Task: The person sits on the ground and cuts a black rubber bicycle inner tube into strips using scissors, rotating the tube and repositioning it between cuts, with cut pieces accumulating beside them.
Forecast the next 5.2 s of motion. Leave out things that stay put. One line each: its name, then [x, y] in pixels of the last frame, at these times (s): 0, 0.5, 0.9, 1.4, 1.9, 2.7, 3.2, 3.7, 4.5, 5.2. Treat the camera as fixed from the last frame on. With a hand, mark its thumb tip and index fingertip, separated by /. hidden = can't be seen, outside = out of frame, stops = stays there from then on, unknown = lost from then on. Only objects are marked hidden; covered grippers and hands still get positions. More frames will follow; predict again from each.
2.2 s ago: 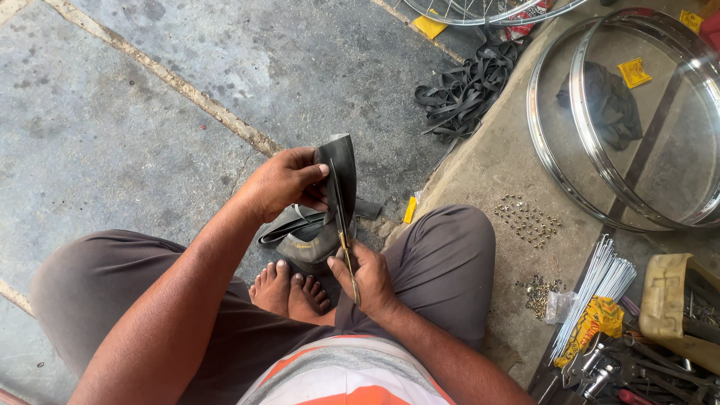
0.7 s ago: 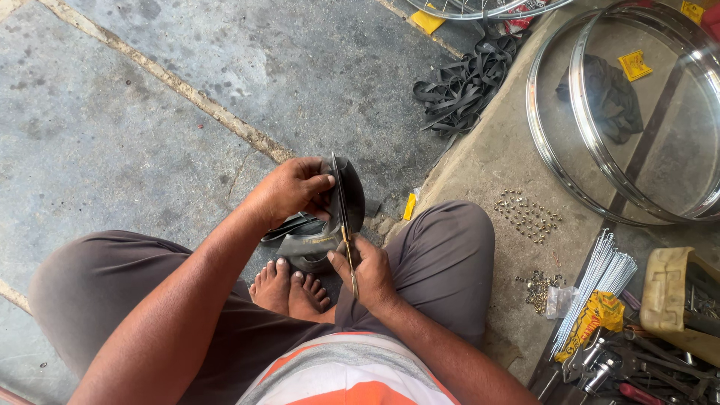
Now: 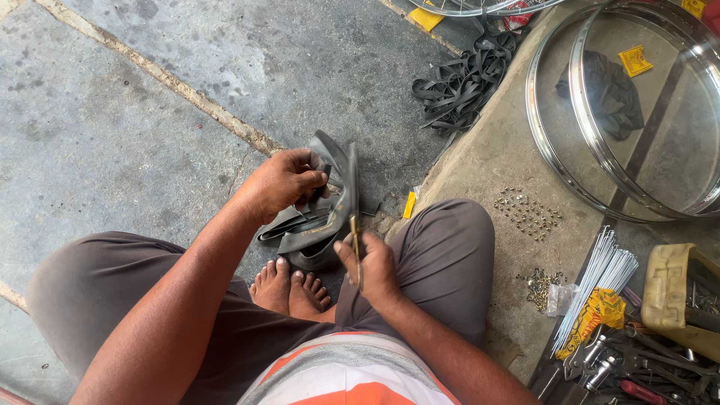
brass-handled scissors: [353, 223] [342, 229] [342, 230] [342, 231] [342, 234] [504, 307] [489, 365] stops
long black rubber strip: [315, 194] [310, 207] [310, 208] [311, 207] [310, 208] [307, 176] [315, 182] [259, 135] [470, 117] [408, 154]
left hand: [325, 177]/[324, 182] [327, 183]/[325, 189] [327, 184]/[326, 190] [330, 184]/[328, 191] [327, 184]/[326, 189] [305, 145]/[299, 150] [314, 147]/[308, 153] [90, 67]/[38, 19] [353, 174]/[345, 173] [335, 138]/[342, 139]
right hand: [336, 246]/[344, 251] [327, 256]/[336, 254] [327, 256]/[336, 255] [325, 256]/[337, 255] [327, 256]/[341, 257] [494, 327]/[516, 324] [493, 269]/[518, 253] [328, 185]/[340, 184] unknown

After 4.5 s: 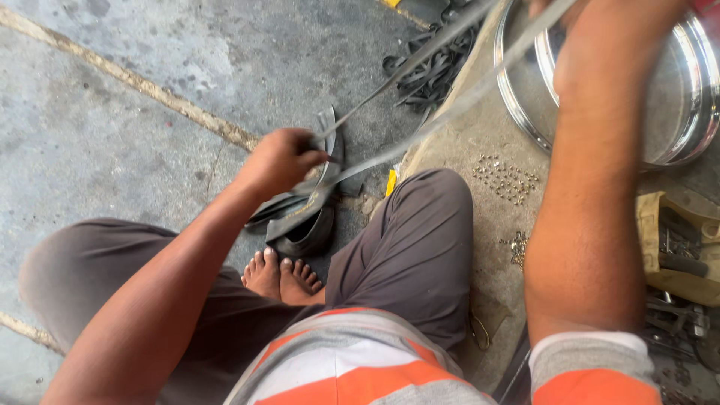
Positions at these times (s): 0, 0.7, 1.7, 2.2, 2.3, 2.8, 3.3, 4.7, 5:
black rubber inner tube: [306, 210] [306, 210] [310, 204] [329, 145] [339, 134] [329, 136] [323, 156] [352, 113] [369, 111]
long black rubber strip: [433, 84] [380, 130] [400, 98] [406, 112] [406, 112] [406, 112] [406, 112] hidden hidden
left hand: [328, 156]/[320, 156] [306, 122]/[314, 123] [313, 228]/[299, 218] [315, 123]/[322, 120] [314, 112]/[322, 108] [294, 104]/[301, 99] [307, 156]/[300, 137] [349, 139]/[345, 109] [378, 186]/[378, 181]

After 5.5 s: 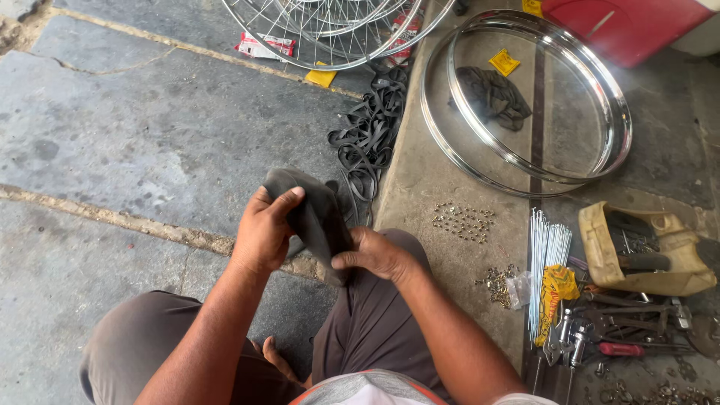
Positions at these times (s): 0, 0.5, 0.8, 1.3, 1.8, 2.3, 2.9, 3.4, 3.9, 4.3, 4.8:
brass-handled scissors: hidden hidden hidden hidden hidden [442, 353] [452, 369] [429, 290] [343, 285] [343, 273] [344, 272]
black rubber inner tube: [315, 216] [316, 215] [330, 203] [311, 221] [297, 216] [271, 204] [277, 209] [295, 203] [293, 201] [302, 202] [310, 208]
left hand: [294, 192]/[297, 183] [273, 187]/[283, 176] [345, 242]/[351, 235] [301, 202]/[309, 200] [286, 217]/[290, 216] [260, 205]/[262, 186] [259, 206]/[263, 203] [286, 200]/[289, 190] [302, 203]/[296, 198] [317, 210]/[310, 210] [313, 217]/[314, 203]
right hand: [334, 267]/[321, 249] [324, 194]/[314, 185] [329, 158]/[320, 145] [331, 220]/[321, 213] [375, 233]/[374, 226] [465, 384]/[467, 350] [462, 394]/[468, 369] [412, 318]/[422, 300] [331, 330]/[340, 308] [326, 310]/[338, 296] [327, 306]/[339, 294]

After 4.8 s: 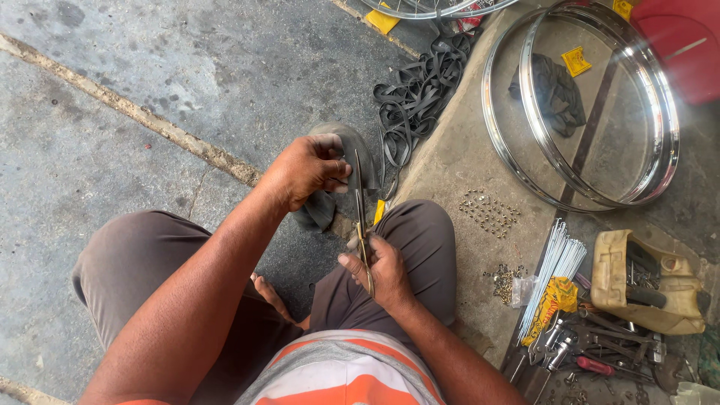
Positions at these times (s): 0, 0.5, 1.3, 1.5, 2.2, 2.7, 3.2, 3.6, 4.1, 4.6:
brass-handled scissors: [361, 228] [360, 225] [361, 227] [360, 227] [359, 229] [355, 232] [352, 233] stops
black rubber inner tube: [347, 155] [346, 150] [345, 150] [345, 150] [353, 159] [351, 161] [352, 163] [357, 169] [348, 166] [351, 165]
left hand: [347, 166]/[350, 152] [348, 165]/[346, 142] [348, 165]/[343, 141] [348, 164]/[343, 141] [352, 180]/[356, 150] [345, 174]/[348, 156] [341, 175]/[340, 163] [343, 187]/[350, 154] [338, 171]/[345, 154] [337, 171]/[342, 155]

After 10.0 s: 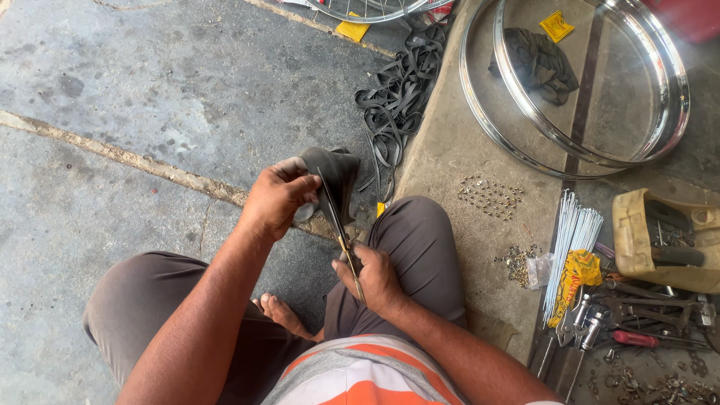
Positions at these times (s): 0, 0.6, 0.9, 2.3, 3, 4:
left hand: [318, 184]/[322, 169] [318, 184]/[323, 173] [326, 197]/[328, 174] [323, 194]/[329, 174] [324, 194]/[328, 174] [316, 183]/[319, 171]

